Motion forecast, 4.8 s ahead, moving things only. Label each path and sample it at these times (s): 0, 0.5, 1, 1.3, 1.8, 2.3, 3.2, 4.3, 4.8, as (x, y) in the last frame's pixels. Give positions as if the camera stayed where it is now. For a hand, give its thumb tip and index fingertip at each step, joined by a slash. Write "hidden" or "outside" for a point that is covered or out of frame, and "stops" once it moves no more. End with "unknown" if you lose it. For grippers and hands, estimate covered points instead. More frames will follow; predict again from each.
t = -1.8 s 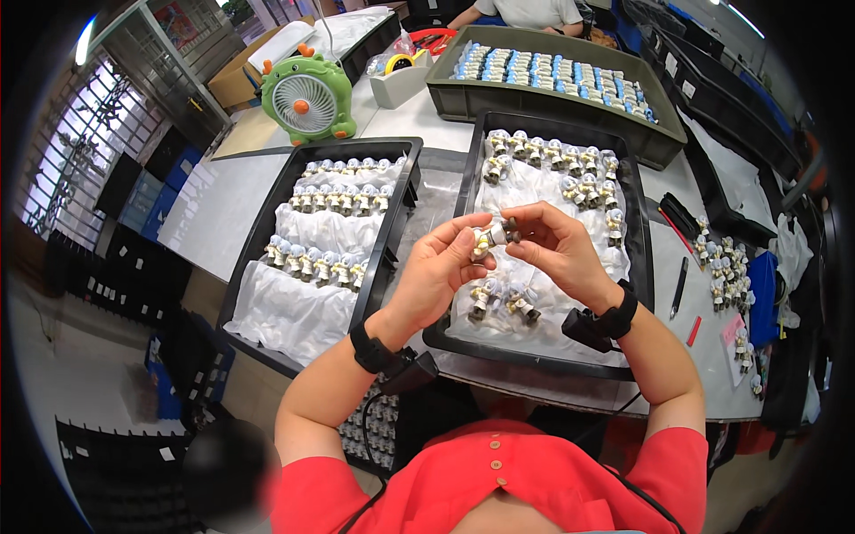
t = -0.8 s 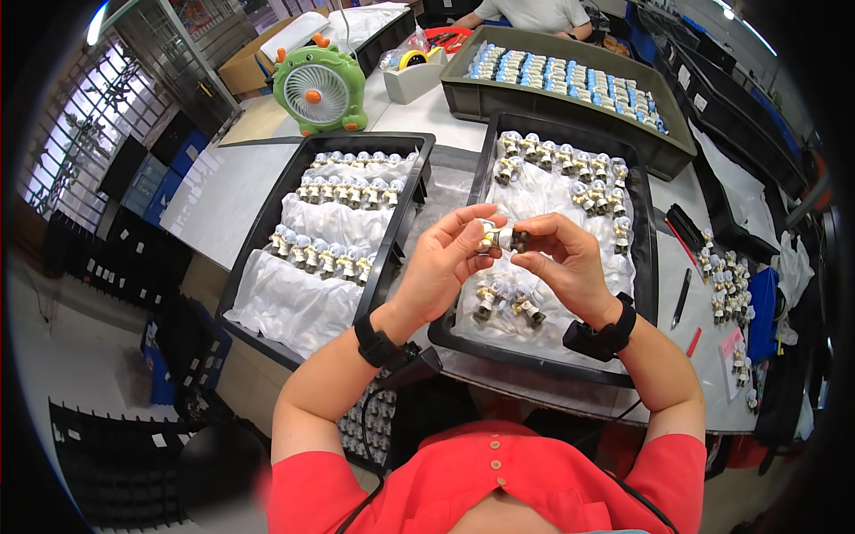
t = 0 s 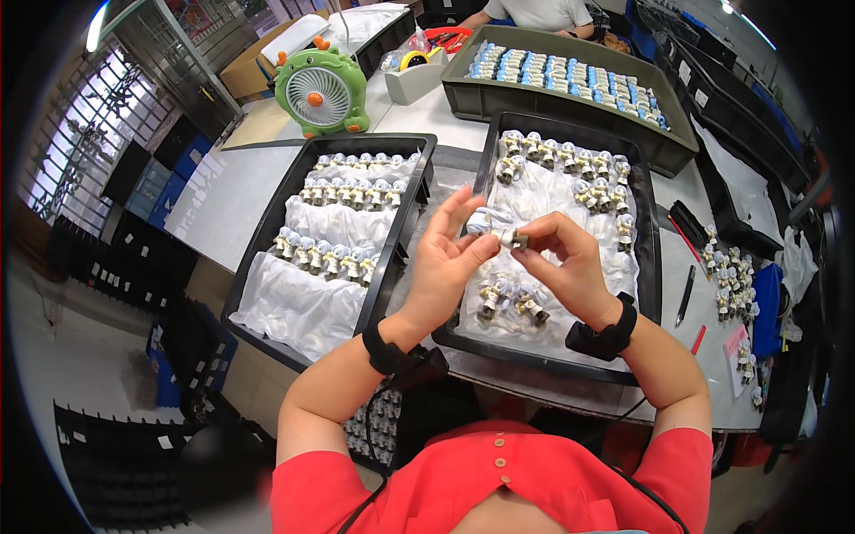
blue-haired figurine in white: (497, 230) (489, 237) (496, 240) (508, 243) (512, 249) (564, 280) (537, 300) (544, 308) (544, 308)
blue-haired figurine in white: (625, 232) (625, 232) (625, 232) (625, 232) (625, 232) (625, 232) (625, 232) hidden (594, 226)
left hand: (490, 236)/(473, 189) (465, 220)/(499, 205) (476, 228)/(501, 208) (496, 246)/(504, 209) (493, 244)/(499, 214) (503, 303)/(520, 269) (505, 312)/(526, 259) (521, 296)/(535, 262) (521, 275)/(530, 248)
right hand: (519, 255)/(522, 237) (516, 265)/(512, 257) (517, 258)/(520, 218) (508, 272)/(521, 210) (506, 268)/(510, 220) (562, 276)/(554, 263) (542, 326)/(530, 274) (623, 222)/(620, 205) (599, 219)/(600, 197)

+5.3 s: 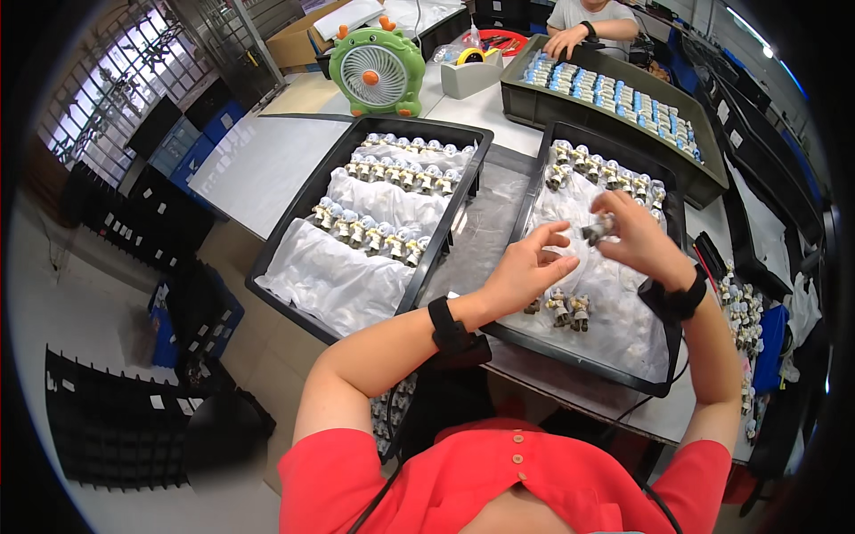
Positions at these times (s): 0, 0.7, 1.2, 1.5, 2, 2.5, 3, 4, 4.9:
blue-haired figurine in white: (598, 230) (578, 238) (580, 229) (570, 225) (575, 226) (579, 222) (575, 232) stops
left hand: (572, 262)/(568, 227) (562, 260)/(563, 201) (554, 238)/(553, 199) (559, 241)/(553, 203) (567, 261)/(553, 197) (560, 244)/(556, 203) (543, 228)/(563, 221) (558, 239)/(562, 217) (555, 239)/(554, 206)
right hand: (606, 243)/(600, 213) (572, 249)/(575, 210) (568, 245)/(575, 205) (569, 240)/(572, 203) (575, 237)/(568, 205) (577, 236)/(576, 205) (570, 244)/(574, 210) (572, 233)/(563, 219) (580, 228)/(566, 202)

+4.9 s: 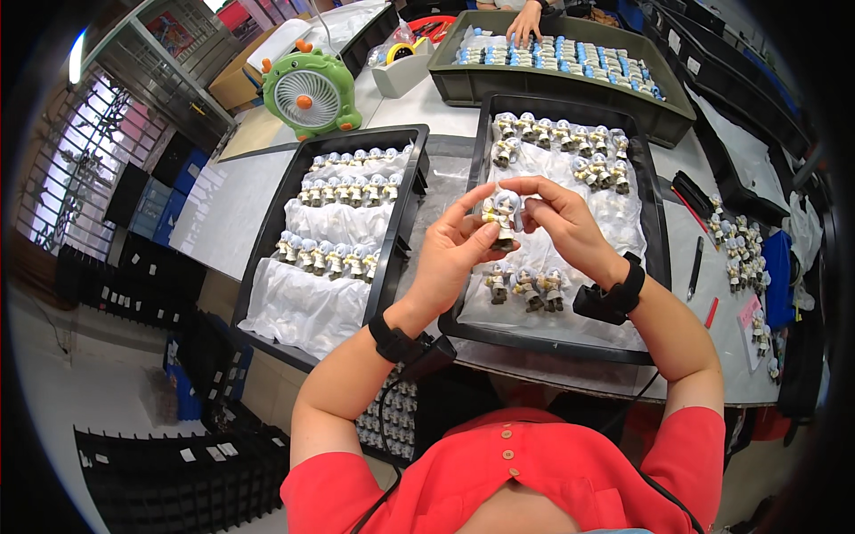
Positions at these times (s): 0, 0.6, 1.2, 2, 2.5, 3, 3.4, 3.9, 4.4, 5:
blue-haired figurine in white: (552, 290) (552, 290) hidden hidden hidden hidden (529, 280) (529, 279) (456, 224) (272, 302)
blue-haired figurine in white: (502, 218) (565, 253) hidden hidden hidden hidden (549, 282) (549, 281) (439, 203) (349, 269)
blue-haired figurine in white: (528, 290) (528, 290) (534, 296) (539, 292) (536, 278) (528, 275) (516, 280) (517, 279) (480, 250) (264, 303)
left hand: (497, 224)/(492, 187) (512, 268)/(522, 230) (508, 295)/(527, 247) (523, 292)/(540, 245) (460, 294)/(469, 231) (301, 313)/(291, 297) (298, 306)/(287, 291) (290, 303)/(281, 291) (226, 300)/(224, 292) (242, 294)/(245, 285)
right hand: (525, 203)/(504, 180) (563, 275)/(543, 224) (536, 319)/(530, 258) (540, 313)/(529, 260) (547, 303)/(538, 250) (539, 305)/(535, 253) (537, 308)/(538, 257) (539, 307)/(536, 259) (462, 205)/(447, 193) (266, 322)/(274, 278)

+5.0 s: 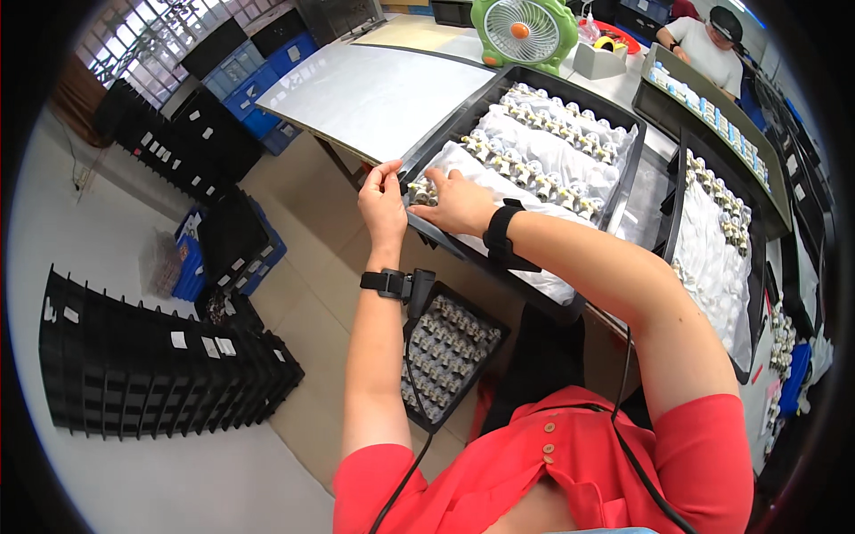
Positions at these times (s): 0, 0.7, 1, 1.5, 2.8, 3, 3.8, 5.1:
blue-haired figurine in white: (432, 195) (443, 215) stops
blue-haired figurine in white: (582, 201) (461, 216) (462, 226) stops
blue-haired figurine in white: (674, 275) (674, 275) (674, 275) (674, 275) (674, 275) (674, 275) (562, 236) (476, 237)
left hand: (390, 170)/(397, 162) (395, 171)/(401, 161) (380, 173)/(388, 166) (408, 178)/(410, 168) (448, 235)/(450, 209) (463, 224)/(463, 195) (427, 181)/(422, 176) (436, 182)/(428, 181)
right hand: (413, 213)/(434, 172) (467, 231)/(458, 188) (489, 214)/(474, 168) (698, 250)/(694, 222) (689, 267)/(683, 243) (678, 279)/(677, 241) (561, 262)/(540, 224) (662, 194)/(648, 162)

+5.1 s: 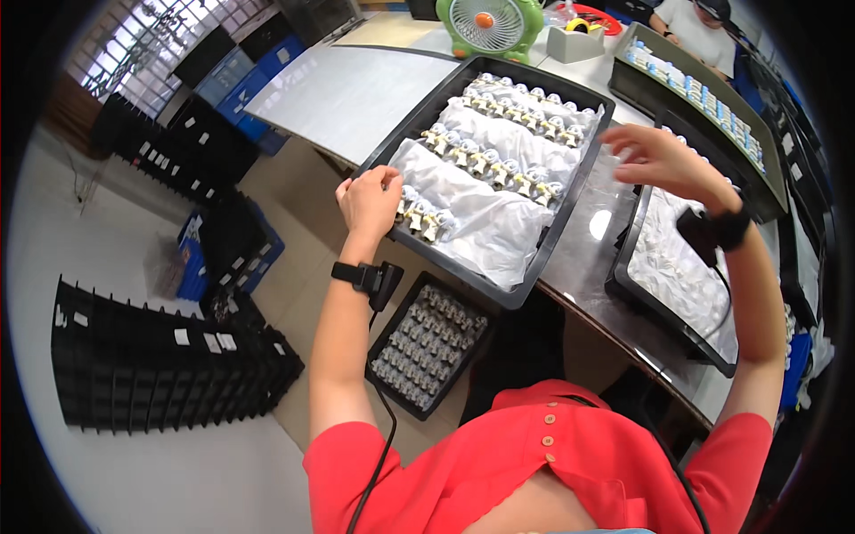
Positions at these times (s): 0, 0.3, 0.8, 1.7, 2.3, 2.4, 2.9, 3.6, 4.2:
blue-haired figurine in white: (665, 156) (665, 156) (665, 156) (669, 182) (656, 205) stops
left hand: (398, 178)/(393, 177) (399, 176)/(397, 168) (688, 278)/(689, 268) (673, 203)/(657, 154) (664, 215)/(661, 186) (664, 214)/(662, 186) (661, 214)/(662, 189) (657, 199)/(653, 188) (652, 190)/(649, 184)
right hand: (621, 173)/(606, 142) (683, 223)/(675, 199) (664, 170)/(669, 154) (670, 208)/(680, 155) (655, 235)/(672, 179) stops

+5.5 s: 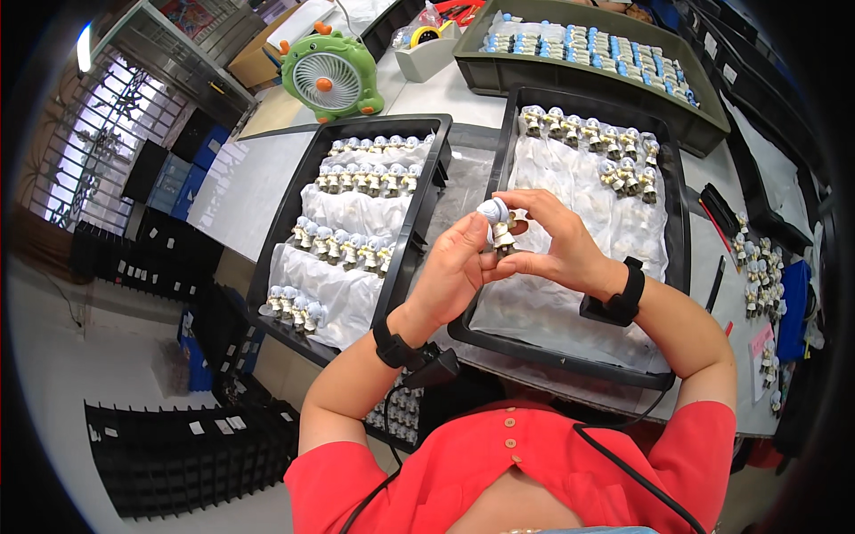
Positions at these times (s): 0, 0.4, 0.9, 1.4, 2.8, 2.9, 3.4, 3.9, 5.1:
blue-haired figurine in white: (500, 227) (497, 227) (501, 231) (519, 250) (475, 215) (476, 215) (489, 239) (483, 258) (483, 271)
blue-haired figurine in white: (611, 175) (611, 175) (607, 165) (604, 157) (520, 261) (519, 266) (524, 213) (520, 228) (517, 239)
left hand: (475, 212)/(508, 210) (468, 207)/(505, 204) (470, 210)/(513, 209) (496, 230)/(528, 212) (450, 202)/(468, 170) (456, 204)/(466, 169) (503, 246)/(495, 213) (507, 243)/(508, 218) (493, 226)/(512, 216)
right hand: (503, 264)/(499, 197) (516, 239)/(504, 189) (588, 178)/(592, 152) (596, 166)/(590, 142) (524, 278)/(487, 252) (523, 285)/(491, 258) (532, 237)/(525, 167) (520, 258)/(517, 202) (513, 280)/(502, 194)

